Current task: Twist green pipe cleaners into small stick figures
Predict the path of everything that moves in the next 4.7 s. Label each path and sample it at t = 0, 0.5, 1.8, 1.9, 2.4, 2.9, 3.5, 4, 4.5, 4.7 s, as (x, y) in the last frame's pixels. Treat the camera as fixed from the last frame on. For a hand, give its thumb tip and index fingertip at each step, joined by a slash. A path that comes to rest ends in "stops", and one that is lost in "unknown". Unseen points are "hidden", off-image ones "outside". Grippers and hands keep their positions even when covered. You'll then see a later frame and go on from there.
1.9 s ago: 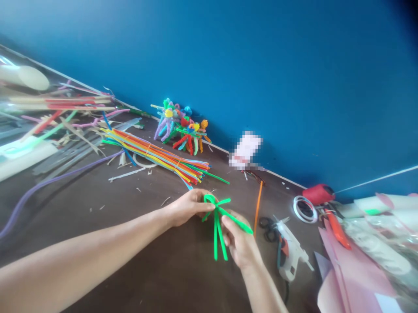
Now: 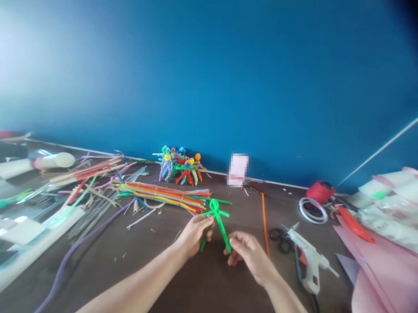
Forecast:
green pipe cleaner stick figure: (217, 218) (222, 219) (220, 226) (219, 225) (212, 215) (211, 212) (210, 211) (218, 222) (223, 234) (223, 235)
long green pipe cleaner: (210, 200) (210, 200) (210, 200) (210, 200) (210, 200) (206, 199) (289, 209) (238, 208) (240, 211) (240, 214)
left hand: (216, 218)/(213, 223) (221, 217)/(218, 229) (220, 221)/(216, 232) (218, 219)/(214, 230) (210, 212)/(210, 221) (209, 210)/(210, 217) (207, 211)/(209, 213) (214, 218)/(216, 224) (222, 229)/(222, 235) (222, 228)/(219, 235)
right hand: (230, 239)/(227, 247) (234, 252)/(231, 259) (222, 252)/(224, 263) (221, 251)/(221, 260) (236, 221)/(233, 214) (233, 206)/(234, 208) (319, 210)/(309, 201) (221, 232)/(223, 224) (227, 223)/(231, 235) (226, 225)/(230, 234)

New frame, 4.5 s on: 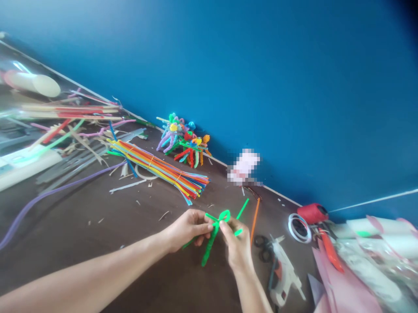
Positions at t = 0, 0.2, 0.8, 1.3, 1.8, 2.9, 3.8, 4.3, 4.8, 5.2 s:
green pipe cleaner stick figure: (215, 230) (215, 232) (218, 229) (217, 231) (217, 226) (214, 220) (209, 213) (206, 204) (209, 213) (213, 218)
long green pipe cleaner: (240, 213) (238, 216) (246, 213) (246, 220) (247, 214) (244, 217) (249, 232) (242, 236) (246, 239) (248, 241)
orange pipe cleaner: (253, 227) (253, 227) (253, 227) (253, 227) (253, 227) (253, 227) (253, 227) (254, 243) (253, 243) (248, 247)
left hand: (217, 227)/(213, 231) (217, 226)/(210, 230) (214, 224)/(213, 226) (216, 237)/(209, 233) (214, 224)/(212, 228) (213, 220)/(208, 220) (207, 208)/(205, 211) (205, 207)/(202, 208) (208, 209)/(208, 214) (210, 215)/(210, 220)
right hand: (222, 221)/(223, 234) (221, 223)/(222, 232) (224, 220)/(219, 219) (221, 226)/(222, 230) (219, 225)/(221, 228) (214, 228)/(212, 229) (218, 220)/(216, 230) (212, 224)/(205, 223) (215, 221)/(211, 221) (219, 218)/(216, 222)

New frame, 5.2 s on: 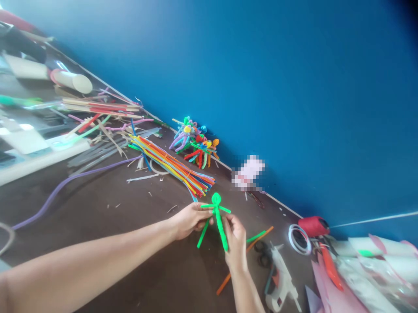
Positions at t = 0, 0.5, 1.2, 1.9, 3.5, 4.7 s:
green pipe cleaner stick figure: (218, 216) (218, 215) (221, 231) (220, 233) (219, 216) (219, 213)
long green pipe cleaner: (251, 240) (251, 240) (256, 241) (264, 243) (249, 206) (242, 205)
white hot glue gun: (281, 278) (281, 278) (281, 278) (281, 278) (285, 279) (246, 235)
orange pipe cleaner: (248, 250) (248, 248) (251, 240) stops
left hand: (217, 211)/(215, 217) (218, 218)/(218, 211) (218, 227)/(216, 226) (217, 234)/(215, 231) (217, 218)/(212, 219) (216, 218)/(213, 221)
right hand: (224, 216)/(220, 220) (219, 221)/(214, 225) (216, 236)/(214, 242) (225, 234)/(219, 236) (286, 284)/(292, 299) (247, 260)/(253, 252)

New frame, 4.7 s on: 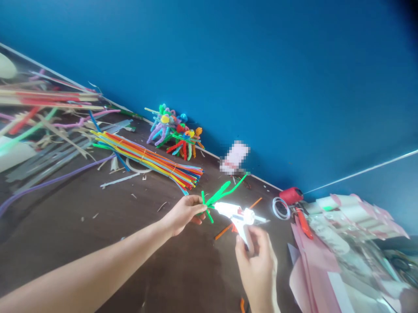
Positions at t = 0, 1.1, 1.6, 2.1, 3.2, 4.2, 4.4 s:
long green pipe cleaner: (232, 190) (235, 192) (239, 191) (243, 186) (279, 209) (260, 188) (269, 219)
white hot glue gun: (238, 217) (283, 239) (279, 248) stops
right hand: (242, 238)/(246, 230) (277, 248)/(281, 244) (247, 217)/(241, 211) (216, 202)/(213, 206) (214, 209)/(213, 210) (216, 206)/(213, 206) (216, 206)/(212, 211)

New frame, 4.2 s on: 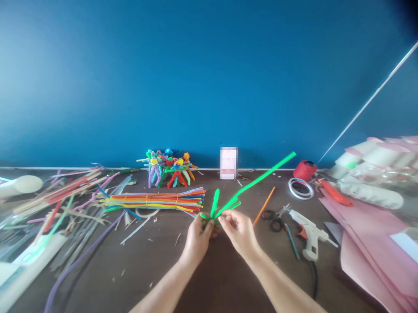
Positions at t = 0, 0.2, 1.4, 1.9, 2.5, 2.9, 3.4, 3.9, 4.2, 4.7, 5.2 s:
green pipe cleaner stick figure: (215, 213) (215, 214) (216, 223) (221, 223) (223, 226) (223, 227) (224, 228) (219, 223) stops
long green pipe cleaner: (256, 181) (278, 208) (261, 211) (251, 205) (251, 205) (245, 203) (239, 201) (225, 172) (226, 183) (237, 178) (197, 205)
left hand: (214, 220)/(212, 221) (215, 219)/(213, 222) (216, 224)/(218, 224) (221, 226)/(224, 227) (222, 229)/(229, 230) (223, 229)/(228, 232) (223, 230)/(226, 232) (220, 225)/(221, 228) stops
right hand: (220, 218)/(220, 219) (221, 218)/(221, 224) (222, 225)/(223, 227) (221, 227)/(225, 229) (219, 229)/(223, 231) (218, 229)/(221, 232) (221, 229)/(221, 233) (222, 228)/(220, 230) (220, 223)/(222, 226) stops

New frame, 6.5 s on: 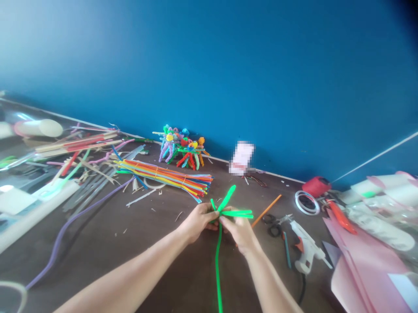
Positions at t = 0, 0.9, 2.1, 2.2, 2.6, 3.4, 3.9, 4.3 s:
green pipe cleaner stick figure: (223, 210) (223, 215) (220, 211) (219, 211) (222, 223) (220, 208) (218, 216) (220, 228)
long green pipe cleaner: (217, 263) (218, 265) (241, 262) (241, 263) (260, 271) hidden hidden hidden
left hand: (223, 212)/(222, 214) (222, 216)/(220, 219) (218, 214)/(218, 216) (217, 215)/(217, 216) (218, 228)/(216, 230) (217, 212)/(214, 218) (215, 219)/(213, 221) (216, 233)/(214, 233)
right hand: (220, 216)/(220, 216) (219, 219)/(219, 220) (221, 217)/(218, 219) (221, 216)/(217, 219) (221, 226)/(222, 231) (224, 222)/(216, 214) (228, 233)/(215, 223) (231, 233)/(222, 232)

